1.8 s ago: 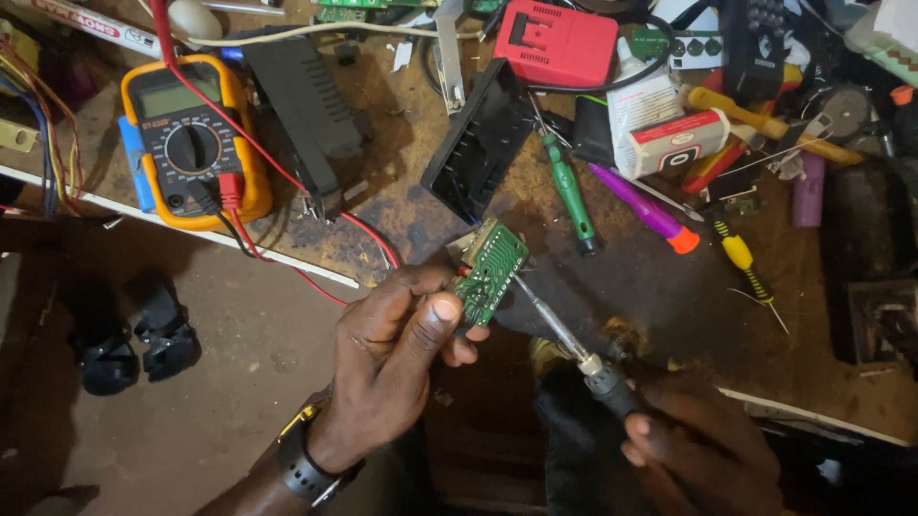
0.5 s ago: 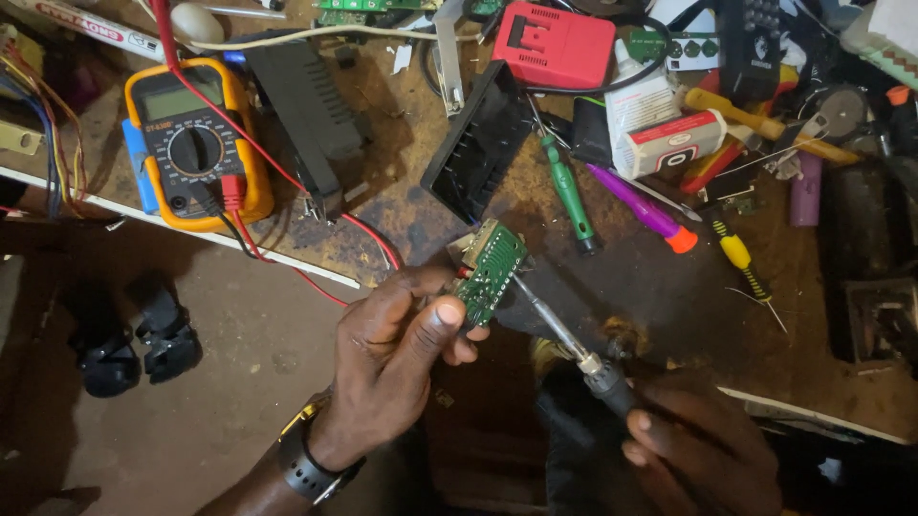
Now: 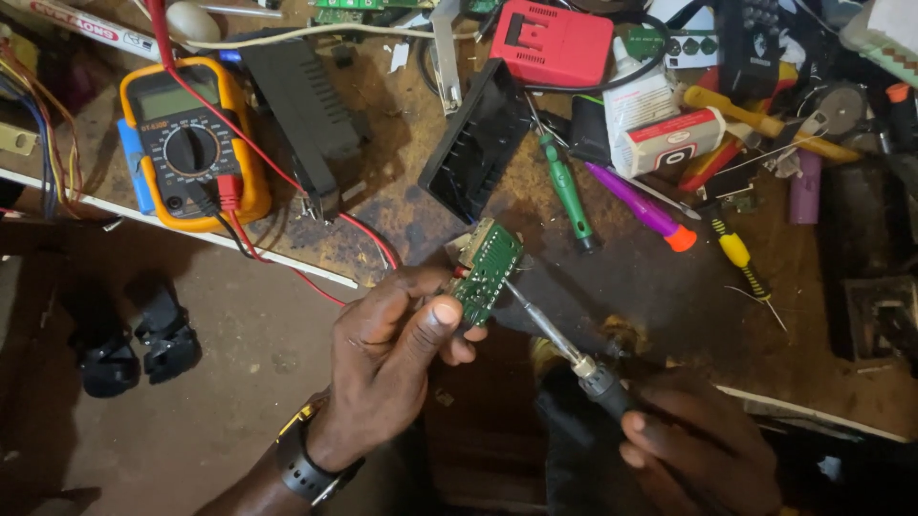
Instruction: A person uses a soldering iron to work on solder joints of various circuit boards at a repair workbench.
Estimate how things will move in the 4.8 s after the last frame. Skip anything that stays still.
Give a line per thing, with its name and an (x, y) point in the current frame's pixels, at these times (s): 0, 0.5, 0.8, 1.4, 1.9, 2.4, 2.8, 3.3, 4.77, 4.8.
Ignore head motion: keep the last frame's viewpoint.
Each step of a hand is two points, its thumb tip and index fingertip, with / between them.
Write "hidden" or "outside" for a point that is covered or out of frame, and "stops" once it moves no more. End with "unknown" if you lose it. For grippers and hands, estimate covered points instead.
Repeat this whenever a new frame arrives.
soldering iron with black handle: (584, 367) (584, 366) (585, 368) (586, 368) (592, 352) (584, 364) (600, 358) (594, 361) (585, 363) (585, 363)

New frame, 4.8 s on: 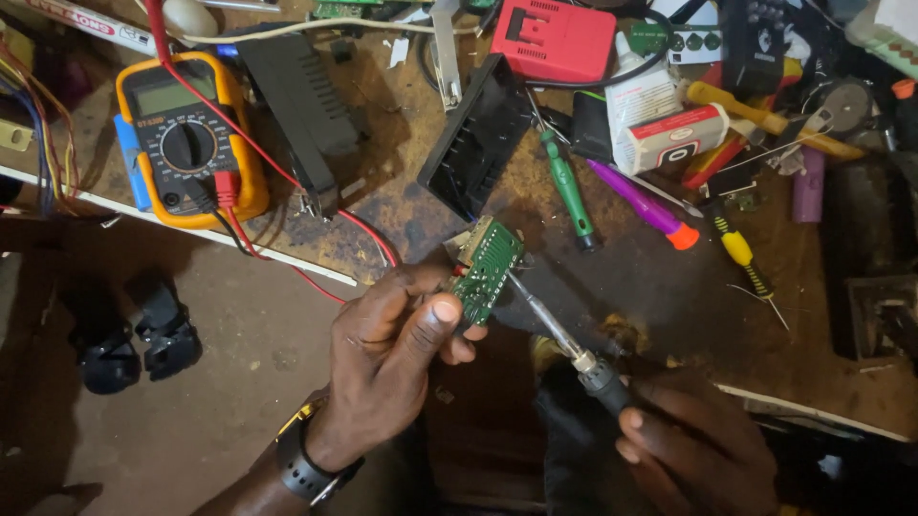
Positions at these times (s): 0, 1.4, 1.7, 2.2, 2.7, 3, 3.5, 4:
soldering iron with black handle: (585, 363) (580, 371) (580, 371) (589, 377) (583, 373) (594, 375) (582, 383) (599, 378)
right hand: (622, 444)/(630, 419) (620, 452)/(627, 430) (623, 453)/(628, 430) (626, 448)/(639, 432) (629, 458)/(629, 435) (631, 448)/(644, 433) (623, 451)/(632, 442) (636, 466)/(647, 440)

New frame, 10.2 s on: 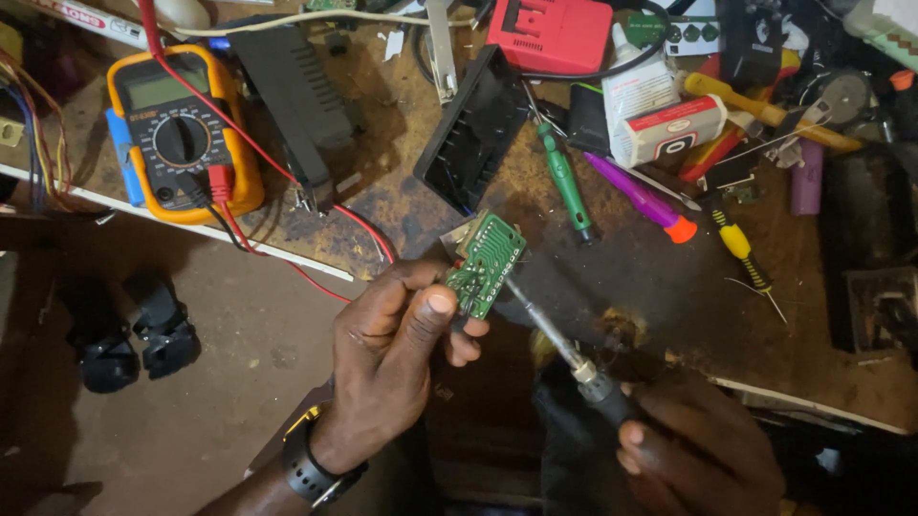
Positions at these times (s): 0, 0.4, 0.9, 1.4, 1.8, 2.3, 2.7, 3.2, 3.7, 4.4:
soldering iron with black handle: (585, 371) (579, 363) (579, 363) (579, 357) (585, 358) (585, 351) (595, 354) (588, 356) (585, 363) (585, 366)
right hand: (626, 457)/(630, 433) (625, 453)/(623, 425) (627, 457)/(621, 428) (621, 448)/(620, 421) (623, 452)/(625, 424) (623, 436)/(625, 416) (630, 443)/(633, 418) stops

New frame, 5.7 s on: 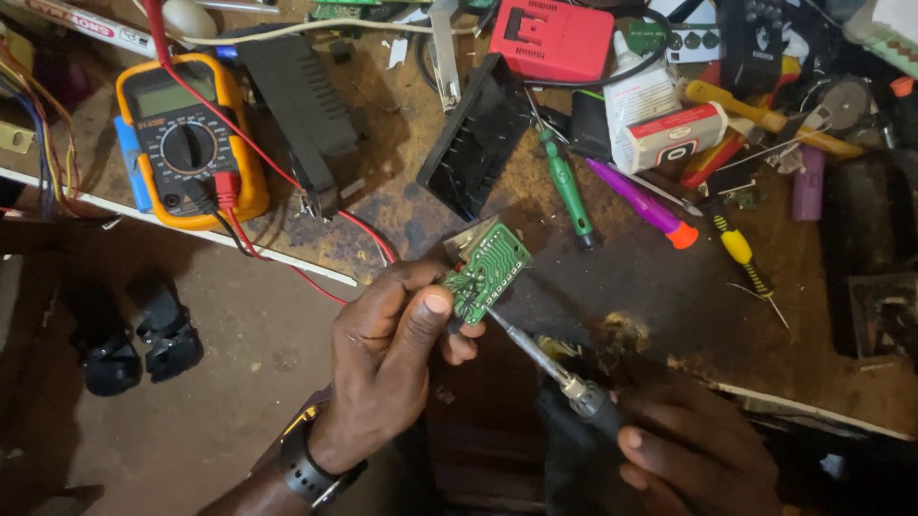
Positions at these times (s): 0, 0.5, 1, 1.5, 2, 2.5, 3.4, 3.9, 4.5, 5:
soldering iron with black handle: (574, 388) (576, 390) (575, 389) (575, 387) (580, 388) (582, 378) (593, 374) (582, 370) (581, 373) (595, 363)
right hand: (628, 458)/(629, 436) (631, 454)/(631, 436) (631, 458)/(634, 438) (637, 457)/(633, 434) (635, 469)/(636, 433) (632, 457)/(638, 430) (634, 454)/(643, 428) (624, 445)/(630, 424) (619, 447)/(627, 426) (631, 449)/(641, 422)

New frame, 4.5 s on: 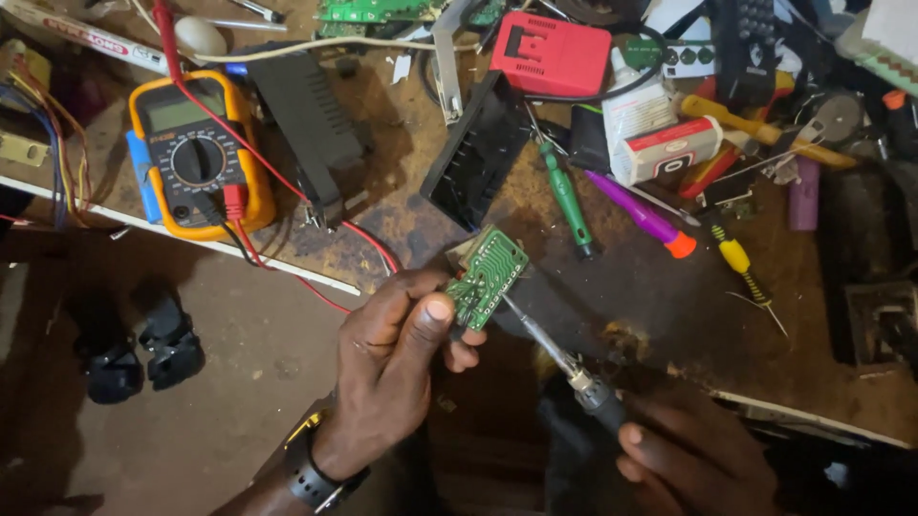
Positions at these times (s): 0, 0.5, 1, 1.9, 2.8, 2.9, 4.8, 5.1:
small green circuit board: (486, 275) (488, 278) (487, 279) (489, 279) (489, 278) (487, 281) (479, 268) (466, 263)
soldering iron with black handle: (581, 381) (594, 371) (588, 369) (602, 348) (587, 377) (588, 379) (570, 378) (623, 328)
left hand: (440, 307)/(461, 294) (441, 308)/(462, 295) (441, 308)/(462, 295) (443, 308)/(461, 298) (440, 309)/(458, 296) (440, 308)/(457, 298) (430, 299)/(453, 287) (420, 294)/(443, 285)
right hand: (619, 455)/(627, 434) (631, 457)/(641, 430) (623, 451)/(630, 430) (628, 434)/(634, 409) (623, 453)/(634, 441) (623, 458)/(634, 442) (615, 456)/(624, 430) (712, 349)/(661, 363)

